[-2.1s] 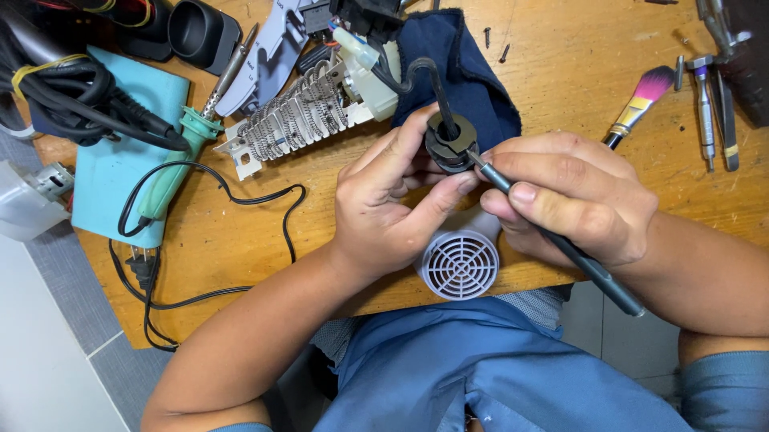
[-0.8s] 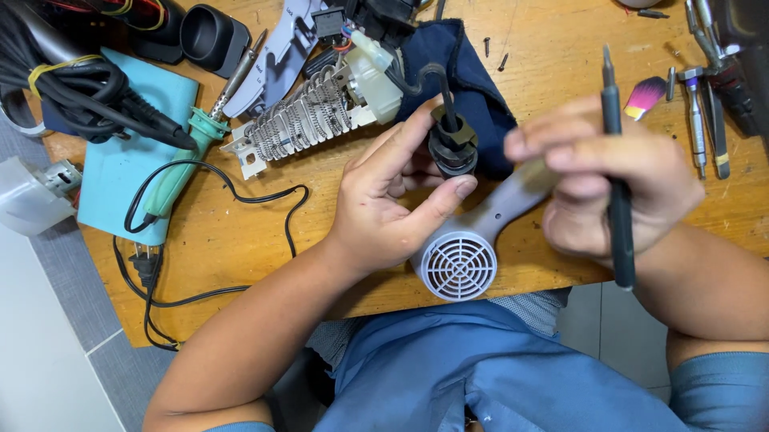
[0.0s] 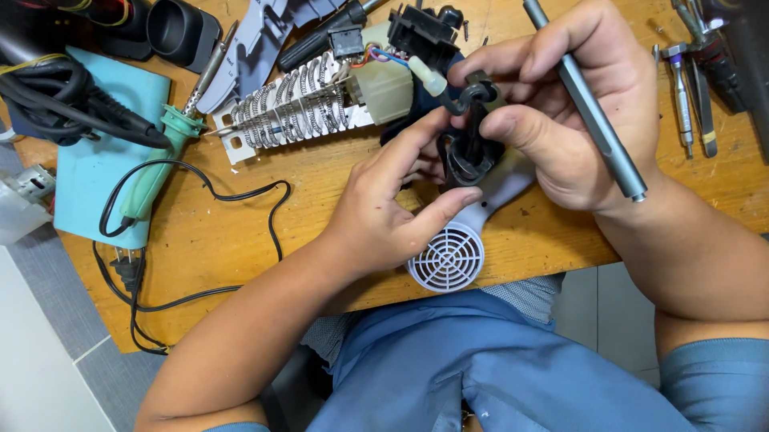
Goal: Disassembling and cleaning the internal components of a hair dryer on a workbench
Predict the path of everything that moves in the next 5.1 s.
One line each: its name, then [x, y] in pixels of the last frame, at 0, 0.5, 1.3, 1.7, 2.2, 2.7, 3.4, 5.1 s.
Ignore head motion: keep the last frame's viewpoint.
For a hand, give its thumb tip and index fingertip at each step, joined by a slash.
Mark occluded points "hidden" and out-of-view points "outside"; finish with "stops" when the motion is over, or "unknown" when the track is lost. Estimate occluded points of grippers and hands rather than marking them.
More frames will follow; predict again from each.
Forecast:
gray precision screwdriver: [579, 90] [527, 130] [487, 145] [507, 118] [510, 119] [505, 128] [575, 253] [477, 120]
black hair dryer handle: [466, 156] [446, 144] [423, 137] [437, 123] [436, 129] [443, 143] [431, 153] [390, 137]
navy blue cloth: [433, 106] [433, 106] [433, 106] [433, 106] [433, 106] [433, 106] [433, 106] [477, 39]
heating coil and fan assembly: [318, 104] [301, 100] [300, 90] [292, 94] stops
black power cord with strain relief sleeve: [476, 106] [439, 91] [330, 102] [294, 101] [295, 94] [332, 33] [371, 24] [326, 12]
left hand: [471, 198]/[440, 107] [446, 185]/[422, 115] [351, 120]/[353, 82] [311, 121]/[316, 82] [319, 135]/[317, 79] [449, 171]/[430, 98] [440, 173]/[436, 120] [404, 163]/[388, 102]
right hand: [486, 119]/[537, 64] [460, 196]/[488, 115] [439, 146]/[475, 146] [464, 118]/[492, 128] [458, 125]/[492, 124] [471, 135]/[487, 132] [537, 233]/[497, 201] [573, 5]/outside

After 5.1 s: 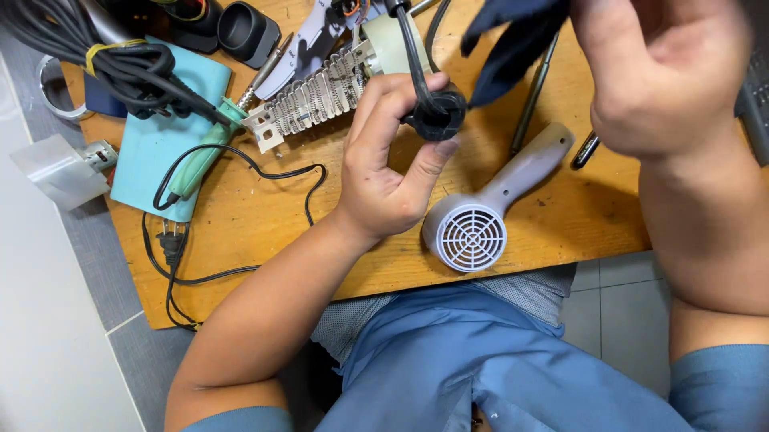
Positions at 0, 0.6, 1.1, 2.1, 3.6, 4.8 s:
black hair dryer handle: [439, 114] [469, 134] [484, 127] [432, 90] [477, 128] [462, 163]
navy blue cloth: [514, 36] [472, 83] [486, 79] [431, 146] [480, 95] [487, 94]
black power cord with strain relief sleeve: [398, 7] [434, 23] [461, 16] [405, 15] [449, 45] [439, 93]
left hand: [449, 137]/[439, 84] [457, 145]/[454, 113] [468, 146]/[464, 107] [436, 116]/[409, 73] [453, 139]/[466, 109] [434, 127]/[406, 72]
right hand: [596, 7]/outside [471, 149]/[465, 103] [495, 117]/[497, 132] [423, 200]/[408, 174] [476, 126]/[497, 113] [474, 138]/[470, 119]

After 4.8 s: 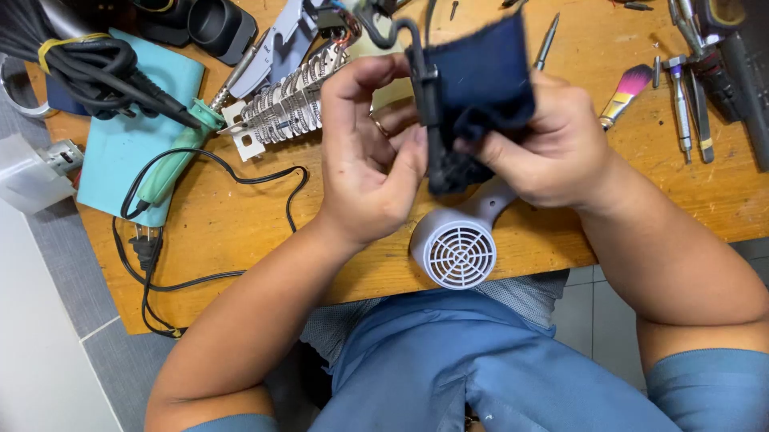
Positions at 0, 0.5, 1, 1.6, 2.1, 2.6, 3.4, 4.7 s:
black hair dryer handle: [451, 168] [451, 148] [425, 118] [440, 133] [446, 139] [447, 141] [443, 135] [441, 132]
navy blue cloth: [478, 96] [477, 106] [479, 79] [461, 125] [480, 137] [492, 142] [473, 131] [463, 126]
black power cord with strain relief sleeve: [427, 94] [439, 80] [414, 30] [445, 43] [448, 44] [446, 39] [456, 35] [450, 18]
left hand: [421, 130]/[390, 70] [407, 161]/[410, 93] [435, 147]/[408, 98] [436, 155]/[423, 108] [442, 163]/[431, 111] [443, 163]/[430, 113] [436, 154]/[435, 108] [436, 159]/[431, 108]
right hand: [464, 141]/[460, 120] [464, 114]/[467, 98] [531, 111]/[506, 131] [476, 110]/[461, 91] [484, 109]/[475, 103] [487, 123]/[483, 110] [489, 133]/[477, 114] [486, 121]/[466, 96]

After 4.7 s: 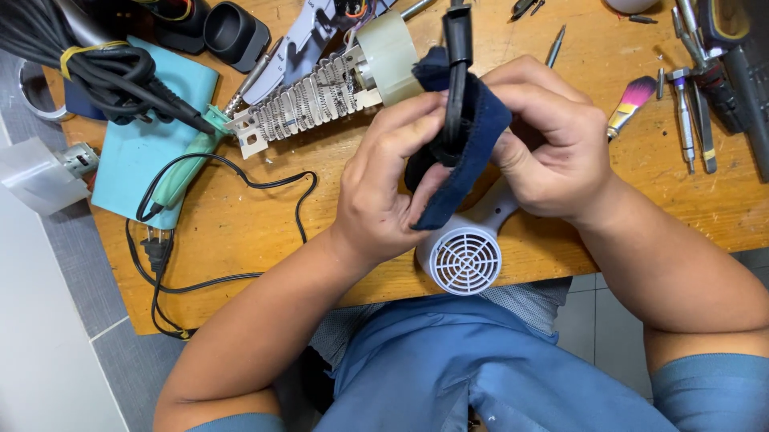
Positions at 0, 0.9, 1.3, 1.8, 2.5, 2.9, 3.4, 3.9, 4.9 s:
black hair dryer handle: [448, 144] [464, 130] [463, 141] [424, 129] [463, 150] [455, 145] [466, 147] [463, 150] [454, 116]
navy blue cloth: [469, 138] [480, 145] [476, 129] [526, 117] [487, 166] [475, 164] [488, 160] [533, 119] [470, 138]
black power cord with strain relief sleeve: [458, 36] [477, 5] [480, 6] outside [476, 12] [473, 11] [479, 12] [463, 38] [465, 29]
left hand: [443, 170]/[438, 120] [448, 159]/[446, 107] [446, 155]/[448, 117] [452, 152]/[424, 113] [455, 162]/[454, 135] [449, 158]/[447, 130] [455, 156]/[457, 128] [477, 165]/[458, 134] [452, 135]/[440, 112]
right hand: [491, 134]/[472, 108] [496, 132]/[497, 119] [481, 124]/[485, 124] [518, 124]/[518, 62] [500, 128]/[490, 137] [484, 152]/[494, 148] [498, 138]/[508, 148] [554, 109]/[575, 120] [470, 142]/[507, 112]

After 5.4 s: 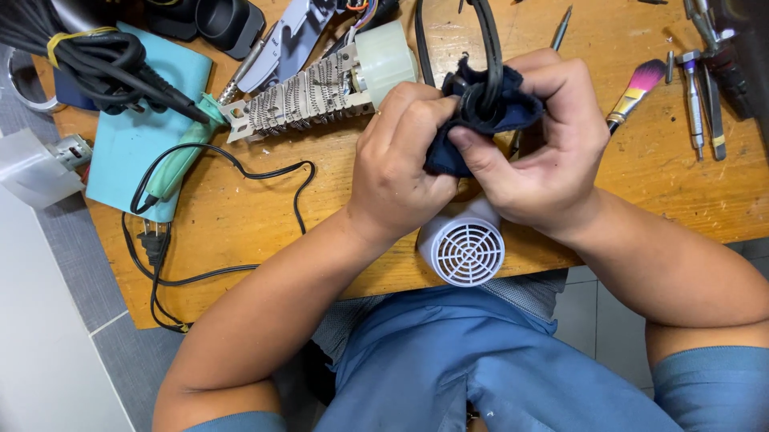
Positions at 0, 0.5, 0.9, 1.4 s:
black hair dryer handle: [478, 108] [485, 120] [459, 104] [454, 91]
navy blue cloth: [487, 118] [498, 124] [496, 107] [475, 106]
black power cord with strain relief sleeve: [483, 12] outside outside outside
left hand: [439, 146]/[450, 105] [464, 139]/[455, 122] [462, 134]/[437, 109] [438, 131]/[438, 112]
right hand: [461, 131]/[511, 93] [456, 147]/[508, 94] [495, 141]/[504, 127] [462, 171]/[459, 130]

